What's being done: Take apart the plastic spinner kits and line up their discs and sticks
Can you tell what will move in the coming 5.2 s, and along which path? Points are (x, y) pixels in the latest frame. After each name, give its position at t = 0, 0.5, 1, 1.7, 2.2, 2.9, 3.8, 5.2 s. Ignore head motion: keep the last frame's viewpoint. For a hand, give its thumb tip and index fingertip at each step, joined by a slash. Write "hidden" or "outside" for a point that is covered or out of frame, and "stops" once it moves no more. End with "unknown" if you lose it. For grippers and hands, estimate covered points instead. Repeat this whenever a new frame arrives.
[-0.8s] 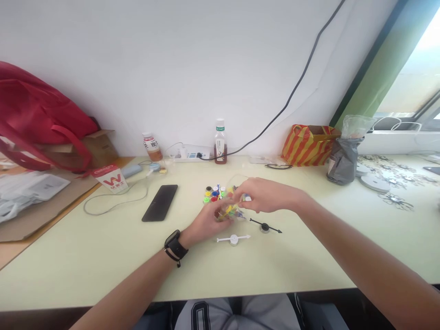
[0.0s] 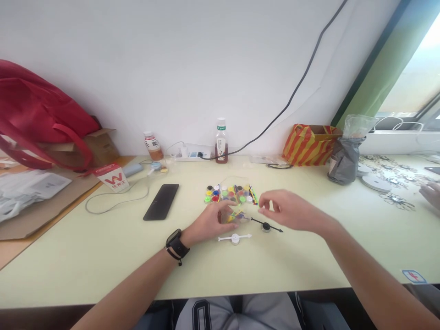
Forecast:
black plastic spinner: (266, 226) (267, 186) (241, 182) (229, 209) (227, 211) hidden hidden hidden
white plastic spinner: (235, 238) (235, 238) (235, 238) (235, 238) (235, 237) (248, 194) (235, 196) (229, 201)
left hand: (239, 226)/(239, 208) (237, 221)/(238, 205) (235, 220)/(237, 207) (235, 220)/(233, 213) (239, 217)/(239, 206) stops
right hand: (261, 210)/(263, 212) (269, 190)/(266, 191) (245, 174)/(246, 181) (243, 193)/(242, 199) (238, 237)/(238, 239) (251, 190)/(253, 190) (248, 191)/(250, 195) (235, 197)/(240, 200)

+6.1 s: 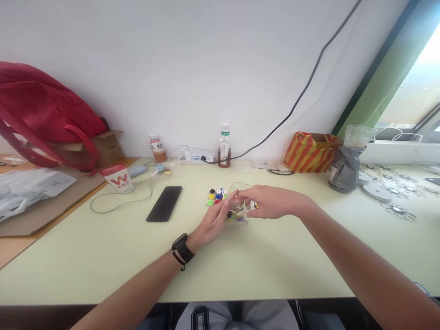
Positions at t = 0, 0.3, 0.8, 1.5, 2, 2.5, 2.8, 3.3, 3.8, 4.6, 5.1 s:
clear plastic bag: (236, 214) (233, 218) (233, 226) (235, 226) (234, 224) (240, 223) (240, 217) (238, 220) (238, 225) (238, 220) (237, 221)
left hand: (229, 202)/(237, 191) (225, 199)/(234, 189) (228, 201)/(239, 197) (236, 208)/(236, 211) (234, 204)/(235, 205) (233, 199)/(231, 202) (234, 197)/(235, 194) (233, 201)/(231, 193) (237, 204)/(237, 201) (233, 204)/(234, 198) (233, 201)/(232, 202)
right hand: (249, 216)/(239, 210) (245, 214)/(240, 215) (239, 226)/(236, 231) (242, 214)/(244, 210) (247, 206)/(249, 192) (247, 204)/(246, 207) (253, 199)/(248, 196) (250, 200)/(248, 192) (246, 205)/(244, 202) (249, 203)/(245, 201) (250, 200)/(249, 202)

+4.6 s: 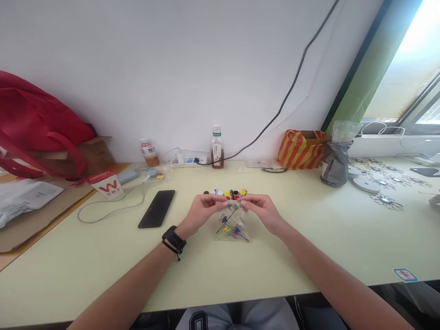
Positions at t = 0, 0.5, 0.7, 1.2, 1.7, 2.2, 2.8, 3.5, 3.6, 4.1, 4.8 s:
clear plastic bag: (232, 222) (231, 222) (232, 217) (232, 220) (234, 218) (235, 227) (236, 242) (279, 238) (282, 205) (282, 179) (285, 180)
left hand: (226, 206)/(227, 200) (225, 203)/(225, 204) (223, 202)/(225, 198) (226, 206)/(227, 198) (226, 207)/(226, 204) (234, 213)/(234, 210) (236, 224)/(232, 229) (242, 242)/(226, 245) (241, 240)/(226, 245) (243, 243)/(234, 245) (241, 225)/(245, 206)
right hand: (241, 204)/(238, 202) (242, 201)/(242, 203) (245, 200)/(241, 199) (240, 203)/(237, 200) (244, 203)/(238, 202) (236, 212)/(234, 214) (237, 226)/(246, 232) (278, 217)/(281, 224) (286, 195)/(289, 201) (274, 186)/(276, 190) (258, 203)/(254, 206)

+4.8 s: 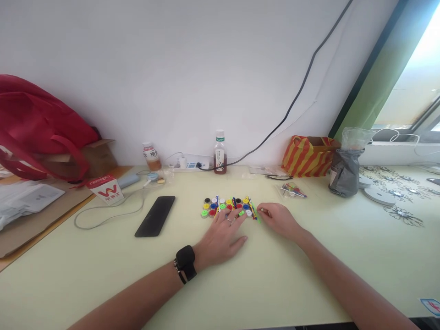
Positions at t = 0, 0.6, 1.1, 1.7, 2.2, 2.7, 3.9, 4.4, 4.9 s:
green plastic disc: (241, 213) (245, 229) (238, 225) (238, 223) (240, 226) (244, 227) (241, 220) (239, 219) (242, 221)
green arrow stick: (256, 211) (264, 220) (253, 212) (235, 224) (242, 223) (240, 232) (238, 223) (240, 219) (244, 228)
left hand: (243, 237)/(249, 217) (243, 235)/(249, 232) (244, 232)/(241, 226) (244, 230)/(244, 223) (243, 232)/(241, 227) (244, 233)/(243, 230) (239, 220)/(241, 214) (238, 220)/(239, 214) (240, 224)/(241, 217)
right hand: (263, 213)/(258, 215) (267, 215)/(266, 219) (254, 212)/(254, 216) (247, 225)/(239, 218) (248, 226)/(241, 218) (249, 221)/(244, 217) (249, 230)/(241, 209) (251, 225)/(255, 231) (248, 226)/(245, 221)

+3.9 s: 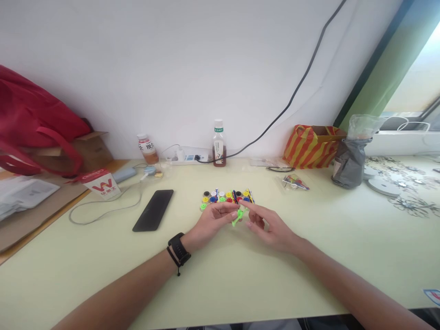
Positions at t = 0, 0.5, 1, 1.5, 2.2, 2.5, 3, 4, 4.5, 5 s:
green plastic disc: (241, 214) (239, 213) (241, 216) (240, 215) (242, 217) (242, 217) (241, 217) (243, 219) (281, 188) (284, 200)
green arrow stick: (237, 219) (239, 215) (243, 224) (241, 216) (243, 224) (243, 225) (242, 218) (244, 225) (279, 183) (281, 193)
left hand: (238, 214)/(240, 208) (237, 215)/(239, 207) (239, 218)/(241, 211) (239, 217)/(240, 211) (240, 219)/(240, 212) (240, 219)/(240, 213) (240, 219)/(239, 214) (243, 223)/(242, 216) (245, 226)/(245, 222) (246, 226)/(245, 223)
right hand: (248, 224)/(240, 202) (251, 219)/(255, 225) (247, 220)/(245, 215) (252, 220)/(253, 218) (248, 221)/(246, 217) (248, 221)/(246, 218) (251, 219)/(266, 232) (247, 223)/(248, 225) (282, 192)/(284, 192) (282, 200)/(284, 200)

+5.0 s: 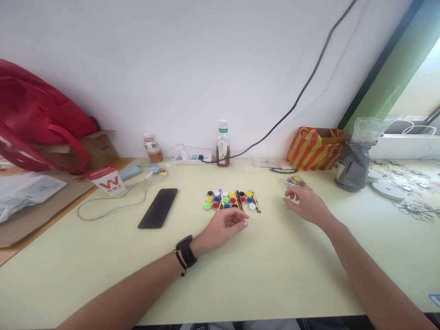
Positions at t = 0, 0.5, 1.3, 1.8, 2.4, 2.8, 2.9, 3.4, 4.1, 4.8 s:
left hand: (250, 225)/(249, 222) (252, 228)/(247, 226) (252, 224)/(246, 228) (254, 224)/(249, 226) (255, 226)/(250, 226) (253, 225)/(249, 222) (253, 225)/(250, 223) (255, 229)/(249, 232) (249, 218)/(247, 227) (246, 215)/(247, 221)
right hand: (285, 200)/(287, 201) (248, 225)/(255, 230) (247, 222)/(256, 235) (249, 219)/(251, 245) (248, 220)/(250, 252) (250, 217)/(253, 240) (249, 220)/(255, 239) (252, 226)/(265, 233) (254, 213)/(258, 224) (260, 212)/(254, 211)

